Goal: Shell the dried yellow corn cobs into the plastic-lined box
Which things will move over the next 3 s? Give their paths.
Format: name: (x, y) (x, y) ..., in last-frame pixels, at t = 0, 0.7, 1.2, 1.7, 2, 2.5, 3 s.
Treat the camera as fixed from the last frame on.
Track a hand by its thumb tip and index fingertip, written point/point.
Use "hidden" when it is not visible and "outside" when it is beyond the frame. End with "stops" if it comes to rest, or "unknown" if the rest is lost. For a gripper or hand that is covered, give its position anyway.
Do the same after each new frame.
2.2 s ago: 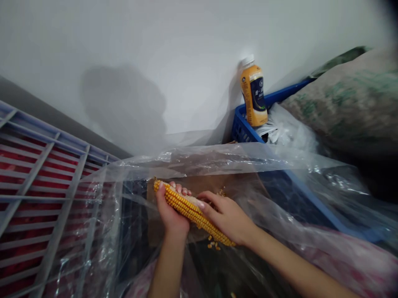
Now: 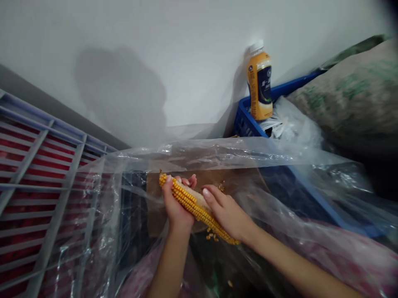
dried yellow corn cob: (198, 209) (201, 211) (202, 213) (209, 217) (206, 214) (210, 214) (208, 211)
left hand: (172, 177)/(179, 183) (182, 180)/(187, 186) (183, 177)/(188, 183) (194, 182)/(199, 186) (189, 179)/(196, 180) (190, 185)/(203, 182) (189, 180)/(203, 178)
right hand: (200, 192)/(200, 195) (196, 202)/(200, 219) (206, 185)/(196, 212) (202, 192)/(199, 211) (205, 188)/(196, 204) (207, 189)/(195, 207) (203, 191)/(193, 199)

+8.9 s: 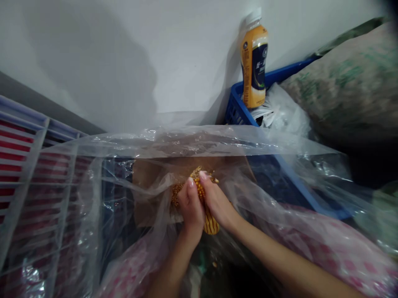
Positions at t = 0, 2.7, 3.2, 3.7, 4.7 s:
dried yellow corn cob: (204, 202) (203, 205) (201, 208) (203, 211) (186, 197)
right hand: (197, 173)/(193, 196) (202, 174)/(185, 188) (194, 180)/(184, 186) (199, 175)/(184, 185) (179, 194)/(187, 191)

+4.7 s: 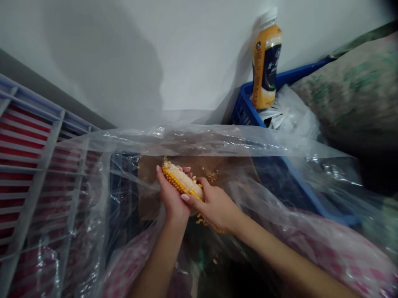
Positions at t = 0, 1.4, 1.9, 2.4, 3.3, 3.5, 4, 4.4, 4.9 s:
dried yellow corn cob: (192, 192) (183, 187) (186, 191) (186, 191) (174, 189) (173, 189) (174, 188) (160, 186) (162, 188)
left hand: (159, 166)/(178, 170) (143, 170)/(164, 168) unknown
right hand: (185, 189)/(191, 187) (187, 194)/(197, 190) (191, 193)/(197, 204) (195, 187)/(197, 203) (188, 201)/(198, 206) (189, 197)/(198, 208) (197, 180)/(195, 201) (197, 184)/(201, 183) (183, 204)/(192, 196)

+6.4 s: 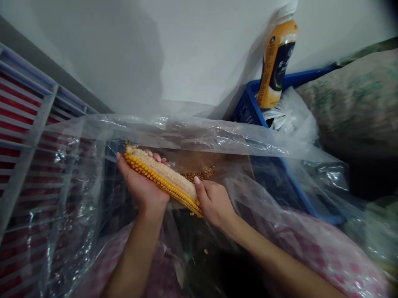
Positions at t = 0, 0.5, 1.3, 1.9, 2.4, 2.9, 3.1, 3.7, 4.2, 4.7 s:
dried yellow corn cob: (167, 180) (170, 184) (164, 179) (164, 177) (166, 179) (173, 184) (168, 180) (163, 175) (162, 174) (159, 173)
left hand: (116, 156)/(147, 156) (123, 149)/(148, 154) (115, 157)/(144, 155) (113, 160)/(142, 158) (111, 161)/(147, 159) (130, 157)/(155, 156) (119, 163)/(143, 156) (137, 156)/(147, 159) (142, 155)/(149, 160) (148, 156)/(151, 160)
right hand: (195, 178)/(195, 198) (200, 170)/(196, 202) (190, 182)/(191, 196) (191, 176)/(192, 190) (193, 178)/(193, 195) (190, 181)/(189, 201) (184, 194)/(187, 194) (194, 174)/(187, 180) (190, 184)/(193, 186) (204, 169)/(193, 185)

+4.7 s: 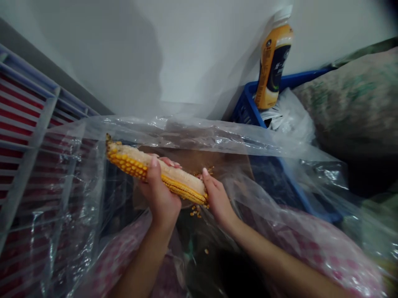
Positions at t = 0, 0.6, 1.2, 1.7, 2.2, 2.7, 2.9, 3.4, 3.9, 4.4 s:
dried yellow corn cob: (160, 173) (155, 173) (160, 174) (155, 174) (159, 175) (159, 175) (159, 177) (160, 178) (158, 178) (158, 183)
left hand: (150, 156)/(152, 160) (132, 154)/(141, 160) (135, 156)/(144, 161) (126, 156)/(137, 160) (128, 156)/(140, 159) (128, 156)/(140, 158) (128, 155)/(140, 158) (137, 149)/(146, 156) (132, 153)/(140, 156) (132, 157)/(140, 162)
right hand: (204, 169)/(193, 185) (191, 183)/(189, 183) (207, 165)/(188, 176) (199, 181)/(187, 175) (198, 189)/(189, 179) (197, 189)/(188, 179) (192, 191)/(184, 182) (193, 196)/(197, 204) (196, 178)/(185, 193) (192, 196)/(186, 193)

